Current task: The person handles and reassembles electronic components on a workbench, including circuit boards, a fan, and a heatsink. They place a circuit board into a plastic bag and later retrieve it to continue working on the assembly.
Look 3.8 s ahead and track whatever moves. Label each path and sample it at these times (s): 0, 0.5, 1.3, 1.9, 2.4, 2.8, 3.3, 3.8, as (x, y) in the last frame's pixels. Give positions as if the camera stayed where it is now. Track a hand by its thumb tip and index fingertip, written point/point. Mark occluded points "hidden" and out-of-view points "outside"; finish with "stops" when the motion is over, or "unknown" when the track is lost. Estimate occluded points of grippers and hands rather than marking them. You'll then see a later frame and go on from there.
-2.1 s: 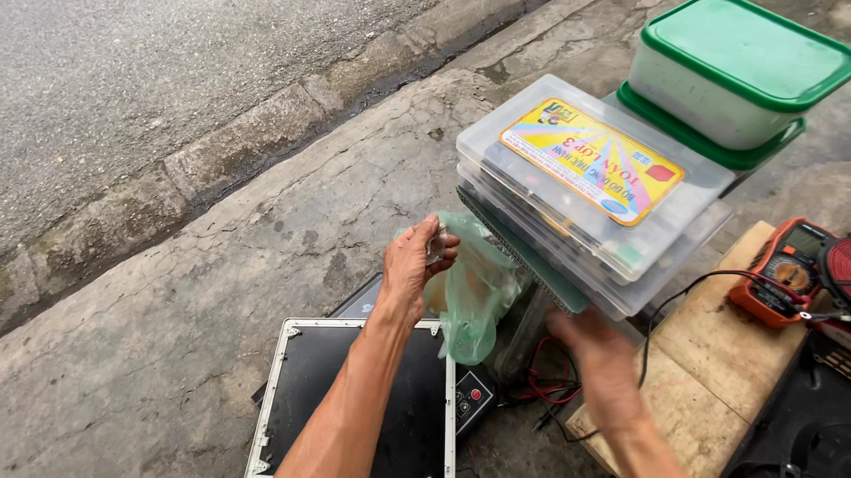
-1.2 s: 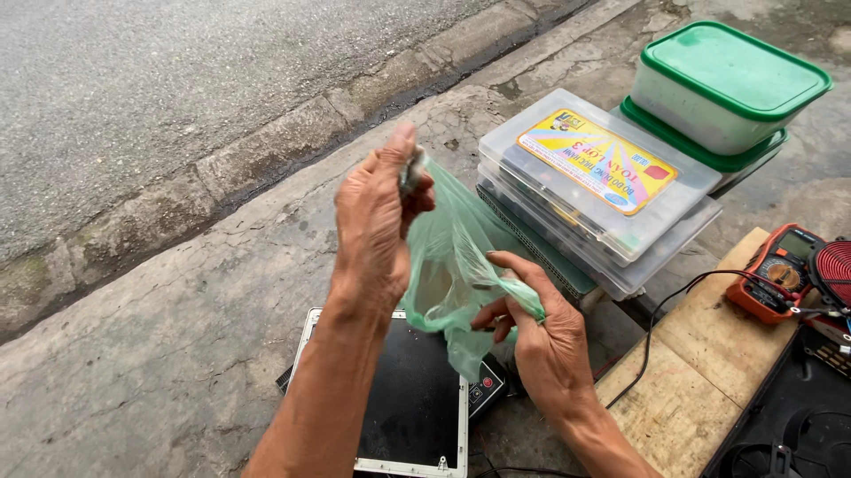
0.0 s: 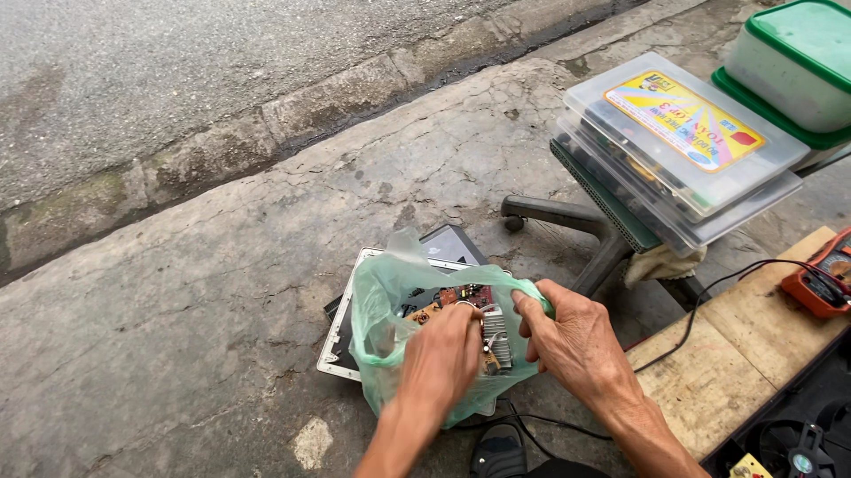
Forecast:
green plastic bag: (428, 325) (439, 342) (442, 351) (439, 362) (438, 364) (438, 359) (440, 350) (436, 349)
orange circuit board with heatsink: (459, 319) (454, 339) (457, 355) (453, 350) (453, 350) (459, 368) (457, 323) hidden
left hand: (464, 332)/(475, 330) (440, 376)/(425, 310) (459, 391)/(441, 337) (428, 390)/(415, 398) (406, 359)/(408, 357) (431, 313)/(435, 317) (444, 314)/(455, 318) (383, 378)/(384, 362)
right hand: (520, 299)/(525, 328) (515, 318)/(523, 347) (520, 334)/(536, 353) (516, 312)/(515, 339) (518, 327)/(521, 331) (458, 368)/(461, 368) (475, 378)/(471, 342) (492, 320)/(496, 321)

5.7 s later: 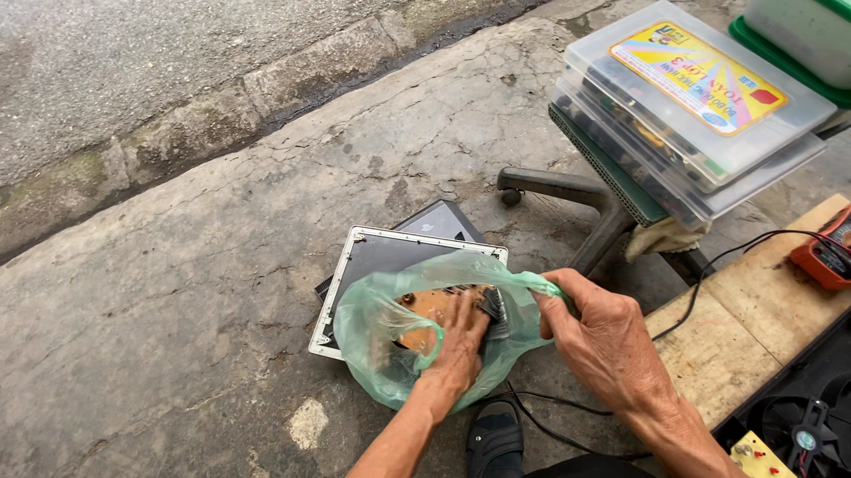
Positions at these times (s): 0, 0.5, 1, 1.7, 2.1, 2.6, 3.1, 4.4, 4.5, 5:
green plastic bag: (432, 329) (429, 330) (418, 332) (420, 342) (418, 342) (420, 339) (415, 334) (431, 333) (430, 333) (440, 333)
orange circuit board with heatsink: (439, 316) (461, 317) stops
white fan with motor and bracket: hidden (427, 325) (427, 325) (427, 325) (427, 325) (427, 325) (427, 325) (447, 327) (453, 329) (442, 331)
left hand: (463, 350)/(477, 312) (401, 311)/(421, 280) (383, 334)/(394, 302) (384, 333)/(397, 299) (375, 328)/(386, 293) (368, 331)/(393, 288) (389, 332)/(406, 298) (440, 304)/(422, 318) (436, 304)/(431, 304) (393, 307)/(403, 315)
right hand: (545, 301)/(530, 306) (548, 323)/(534, 315) (509, 338)/(501, 323) (527, 355)/(518, 342) (539, 359)/(524, 349) (531, 357)/(511, 345) (519, 362)/(499, 348) (542, 332)/(526, 316) (542, 330)/(523, 315) (566, 310)/(553, 296)

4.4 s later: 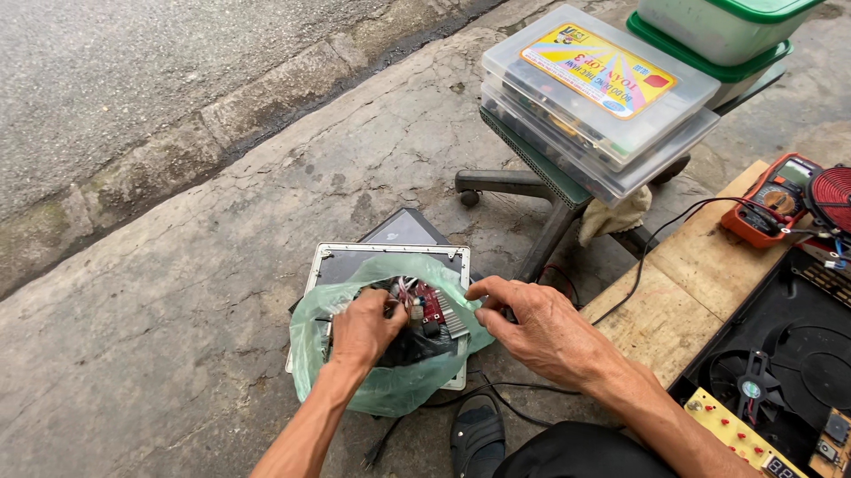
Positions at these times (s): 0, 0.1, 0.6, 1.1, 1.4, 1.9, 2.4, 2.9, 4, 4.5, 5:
white fan with motor and bracket: (406, 325) (408, 326) (402, 330) (389, 329) (396, 330) (396, 329) (392, 331) (383, 336) (405, 368) (429, 379) (441, 374)
left hand: (403, 307)/(386, 321) (396, 306)/(393, 307) (357, 314)/(369, 321) (346, 318)/(357, 315) (351, 323)/(359, 319) (352, 330)/(358, 325) (363, 325)/(377, 320) (373, 343)/(401, 319) (417, 351)/(401, 302) (442, 365)/(428, 309) (444, 362)/(435, 316)
right hand: (482, 315)/(469, 303) (482, 314)/(465, 302) (505, 293)/(495, 282) (458, 311)/(449, 295) (431, 345)/(418, 322) (433, 344)/(419, 317) (445, 323)/(437, 335) (455, 360)/(439, 337) (495, 384)/(469, 364) (481, 330)/(472, 331) (481, 347)/(474, 343)

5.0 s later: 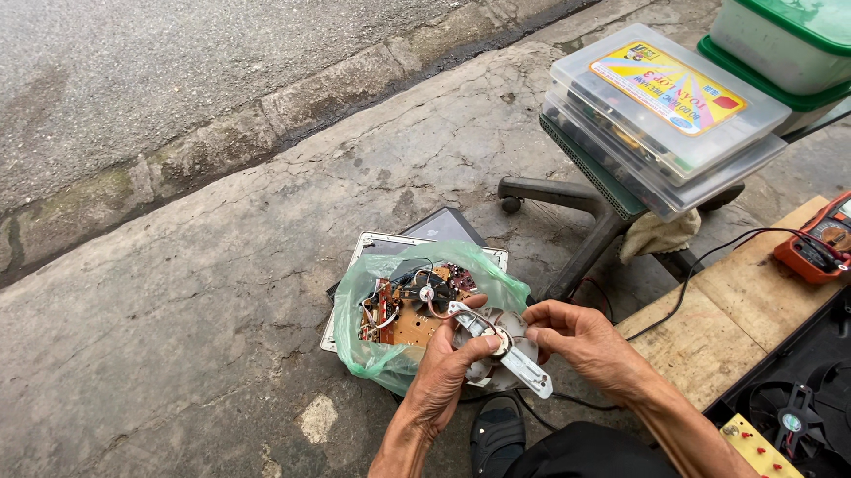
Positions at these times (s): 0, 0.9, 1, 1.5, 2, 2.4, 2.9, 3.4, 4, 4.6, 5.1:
white fan with motor and bracket: (497, 345) (489, 323) (486, 319) (481, 317) (443, 335) (445, 336) (449, 341) (451, 332) (451, 333) (442, 327) (437, 311)
left hand: (495, 339)/(485, 299) (481, 337)/(457, 317) (482, 341)/(464, 322) (486, 327)/(471, 312) (451, 349)/(421, 310) (453, 350)/(424, 307) (456, 356)/(430, 313) (427, 344)/(431, 323) (429, 344)/(440, 326) (431, 341)/(427, 318) (429, 328)/(419, 317)
right hand: (526, 334)/(519, 331) (524, 317)/(516, 321) (523, 316)/(514, 317) (514, 329)/(506, 323) (509, 320)/(503, 284) (496, 331)/(486, 333) (494, 335)/(482, 316) (504, 328)/(490, 310) (504, 330)/(487, 313) (538, 338)/(531, 360) (631, 403)/(618, 392)

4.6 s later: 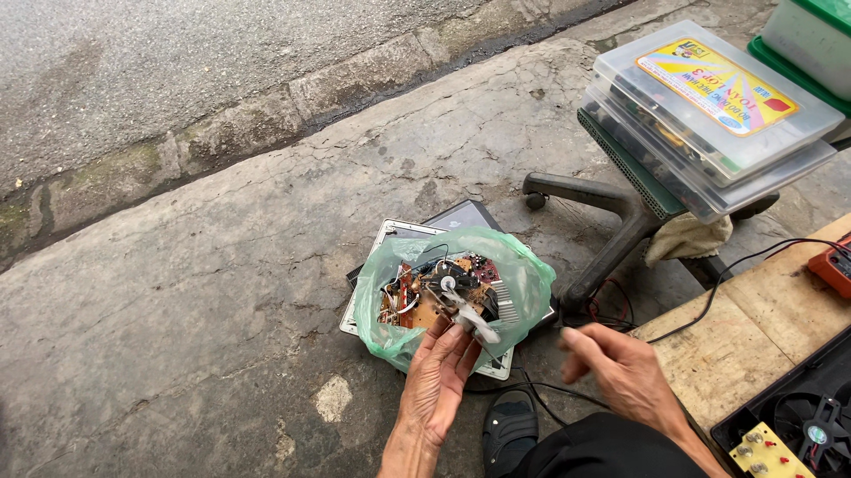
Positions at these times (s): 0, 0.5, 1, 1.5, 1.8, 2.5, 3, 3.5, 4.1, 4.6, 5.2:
black cooker base with yellow display panel: (798, 414) (798, 414) (798, 414) (798, 414) (798, 414) (798, 414) (798, 414) outside outside outside outside
left hand: (459, 330)/(454, 307) (456, 317)/(444, 305) (443, 277)/(442, 277) (640, 241)/(624, 219) outside outside (771, 364)/(741, 357) (761, 387)/(722, 368) (769, 390)/(735, 372) (778, 392)/(750, 369) outside
right hand: (568, 334)/(559, 355) (650, 408)/(636, 397) outside outside outside outside outside outside outside outside outside

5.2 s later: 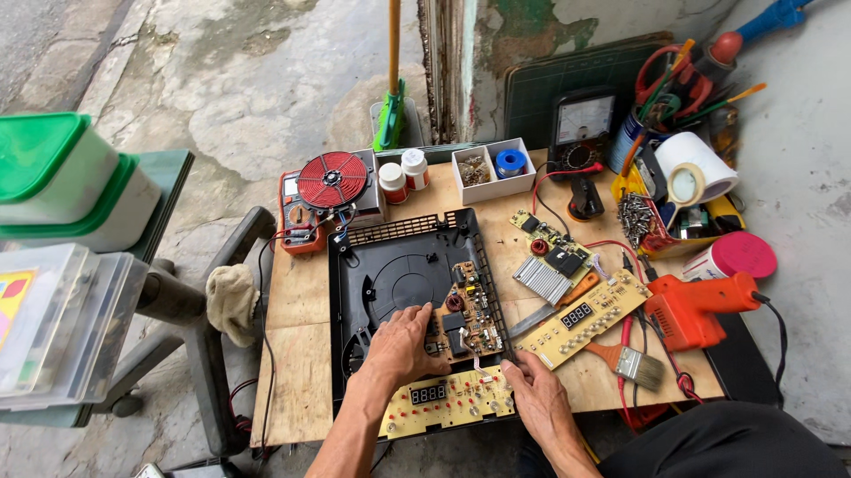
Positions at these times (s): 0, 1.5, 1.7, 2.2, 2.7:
black cooker base with yellow display panel: (418, 319) (439, 315) (438, 318) (433, 320) (427, 321)
brown circuit board with copper coil: (465, 319) (438, 316) (431, 313) (407, 295) (404, 284)
left hand: (450, 367)/(429, 303) (425, 364)/(405, 304) (418, 359)/(398, 297) (395, 347)/(374, 285) (398, 334)/(367, 279)

